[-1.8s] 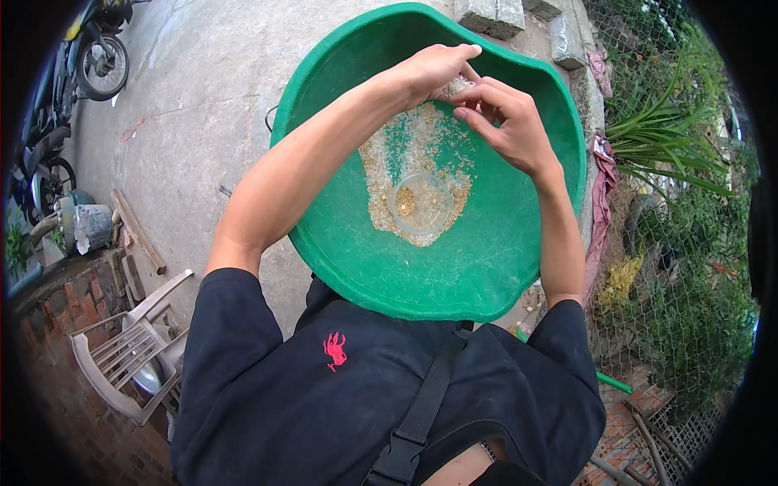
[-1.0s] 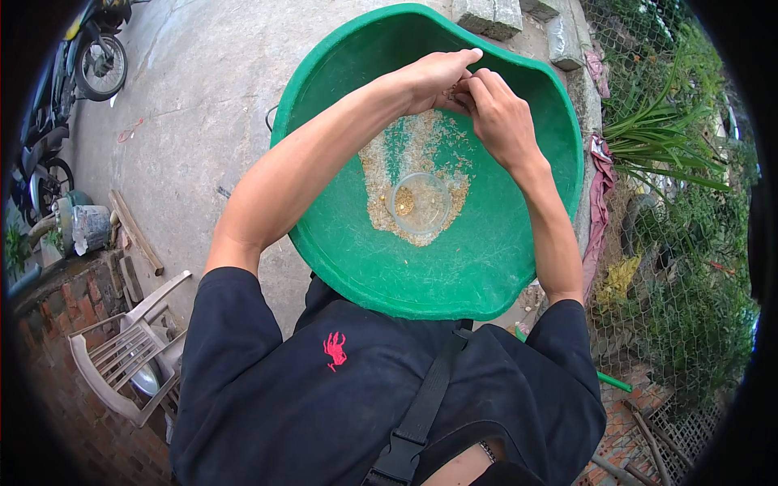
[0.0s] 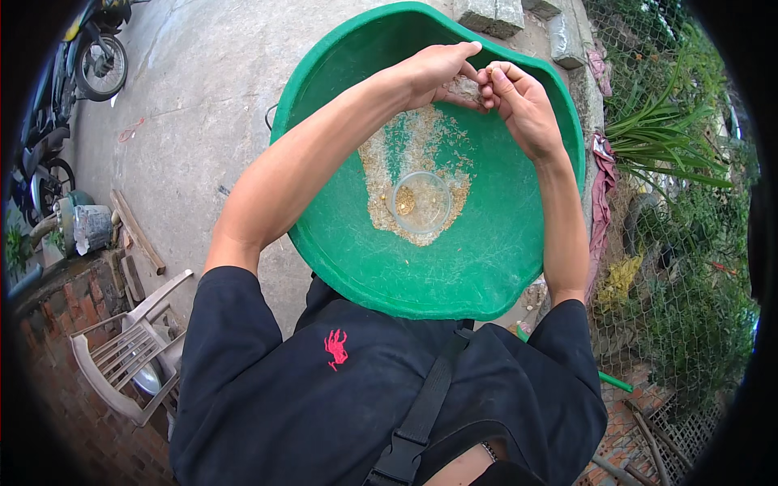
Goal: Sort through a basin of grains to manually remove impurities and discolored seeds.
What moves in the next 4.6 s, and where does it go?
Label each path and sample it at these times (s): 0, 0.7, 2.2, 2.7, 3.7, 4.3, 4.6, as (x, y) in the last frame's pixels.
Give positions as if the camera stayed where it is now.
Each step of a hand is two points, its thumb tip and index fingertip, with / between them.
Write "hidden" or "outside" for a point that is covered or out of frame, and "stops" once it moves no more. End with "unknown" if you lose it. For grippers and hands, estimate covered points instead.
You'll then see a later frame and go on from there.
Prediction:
clear plastic cup: (419, 202) (419, 202) (419, 202) (419, 202) (419, 202) (485, 144) (486, 138)
handful of pale rice grains: (462, 87) (465, 86) (459, 90) (458, 89) (418, 135) hidden hidden
left hand: (475, 44)/(484, 79) (473, 41)/(480, 78) (475, 39)/(483, 81) (476, 44)/(478, 80) (428, 107)/(432, 103) (418, 202)/(415, 203) (417, 143)/(417, 134)
right hand: (496, 69)/(481, 73) (465, 146)/(460, 141) (475, 82)/(474, 81) (492, 83)/(482, 82) (434, 189)/(436, 163) (507, 128)/(497, 119) (505, 123)/(505, 112)

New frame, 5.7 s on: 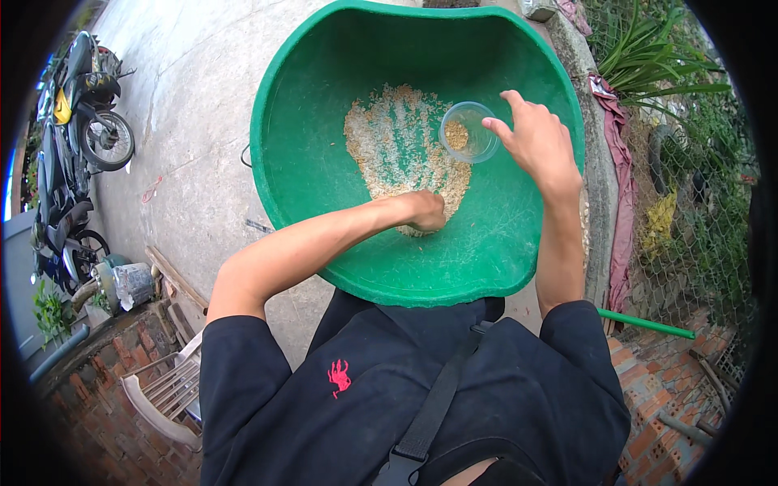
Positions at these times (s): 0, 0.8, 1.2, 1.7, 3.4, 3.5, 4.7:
handful of mixed yellow and white grains: (425, 222) hidden hidden hidden (370, 290) (368, 290) (380, 328)
left hand: (438, 218)/(428, 218) (365, 190)/(363, 238) (378, 196)/(379, 247) (380, 213)/(382, 257) (355, 256)/(362, 276) (353, 256)/(361, 276) (364, 290)/(373, 315)
right hand: (482, 125)/(506, 104) (518, 226)/(530, 215) (520, 297)/(512, 313) (509, 277)/(504, 294) (504, 300)/(501, 316) (505, 299)/(501, 315) (450, 337)/(445, 328)

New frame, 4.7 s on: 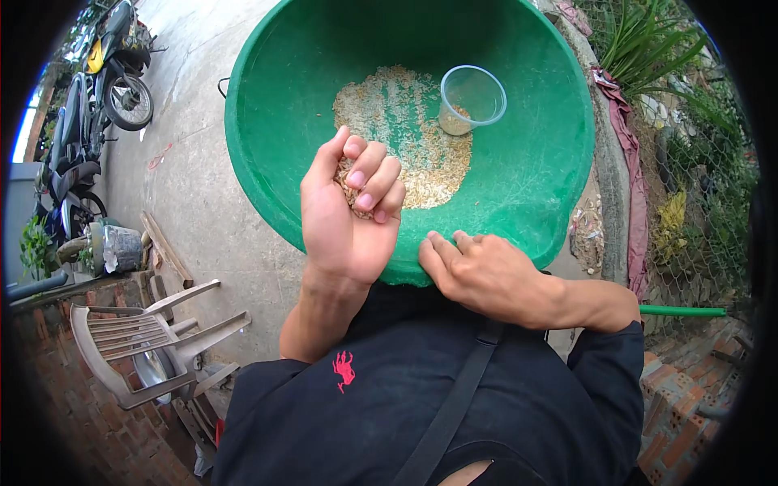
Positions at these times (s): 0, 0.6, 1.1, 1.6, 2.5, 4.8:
handful of mixed yellow and white grains: (351, 188) (372, 197) (359, 212) (388, 233) (399, 234) (404, 230)
left hand: (339, 128)/(344, 152) (345, 157)/(387, 142) (331, 178)/(373, 157) (362, 192)/(404, 173) (381, 195)/(424, 184) (389, 193)/(430, 183)
right hand: (449, 265)/(444, 247) (403, 113)/(397, 97) (399, 179)/(394, 167) (410, 234)/(400, 208) (442, 177)/(425, 179) unknown

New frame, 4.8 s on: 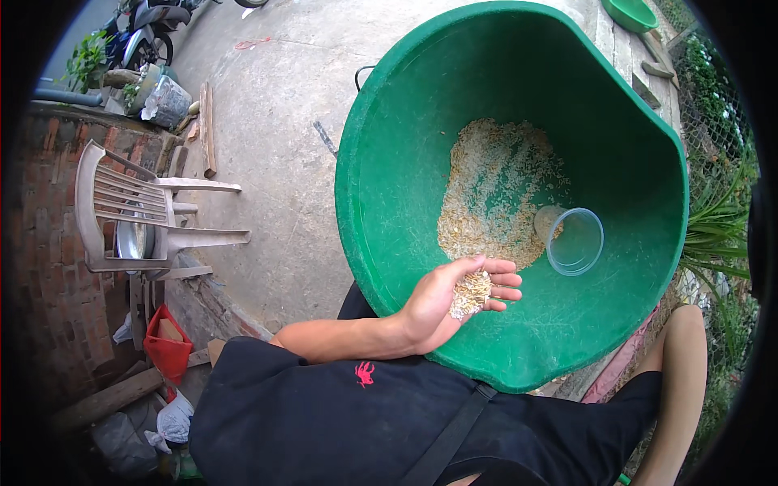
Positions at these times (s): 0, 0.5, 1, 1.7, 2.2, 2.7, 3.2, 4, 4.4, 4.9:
left hand: (479, 258)/(511, 267) (483, 262)/(513, 272) (478, 246)/(513, 258) (462, 249)/(501, 256) (464, 254)/(498, 260) (470, 256)/(505, 264) (471, 258)/(504, 268) (463, 254)/(497, 263) (465, 255)/(489, 265) (468, 255)/(499, 267)

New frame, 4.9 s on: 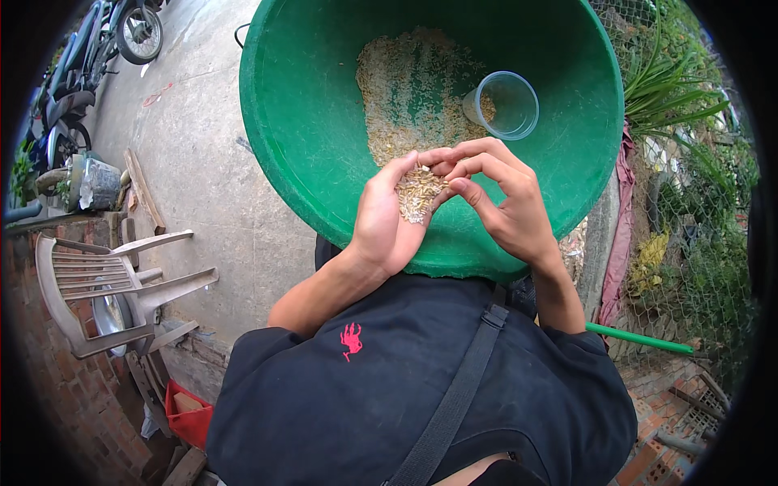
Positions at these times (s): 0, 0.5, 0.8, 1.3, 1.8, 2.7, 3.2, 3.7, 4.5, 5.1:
left hand: (409, 150)/(446, 150) (411, 154)/(447, 153) (414, 154)/(450, 153) (416, 157)/(451, 152) (422, 160)/(454, 156) (420, 155)/(457, 153) (422, 161)/(456, 161) (423, 159)/(458, 159) (408, 154)/(445, 148) (412, 160)/(446, 151)
right hand: (455, 184)/(455, 177) (458, 180)/(456, 174) (462, 172)/(461, 163) (444, 198)/(444, 181) (459, 183)/(459, 174) (477, 172)/(469, 167) (541, 110)/(537, 106) (544, 107)/(533, 95) (443, 199)/(436, 177) (435, 202)/(431, 184)

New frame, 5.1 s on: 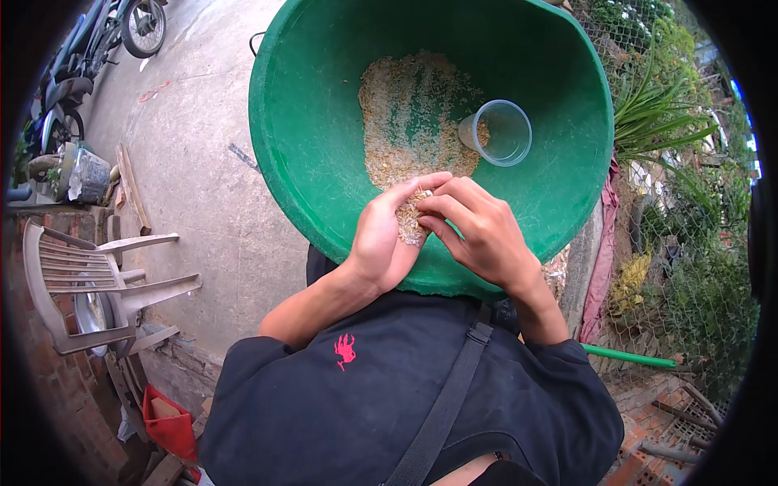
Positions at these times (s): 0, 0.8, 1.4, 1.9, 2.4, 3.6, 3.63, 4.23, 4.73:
right hand: (430, 222)/(428, 205) (471, 194)/(459, 191) (482, 196)/(473, 193) (507, 159)/(502, 152) (540, 125)/(539, 119) (423, 227)/(416, 199) (422, 228)/(414, 201) (435, 213)/(429, 202) (474, 184)/(459, 182)

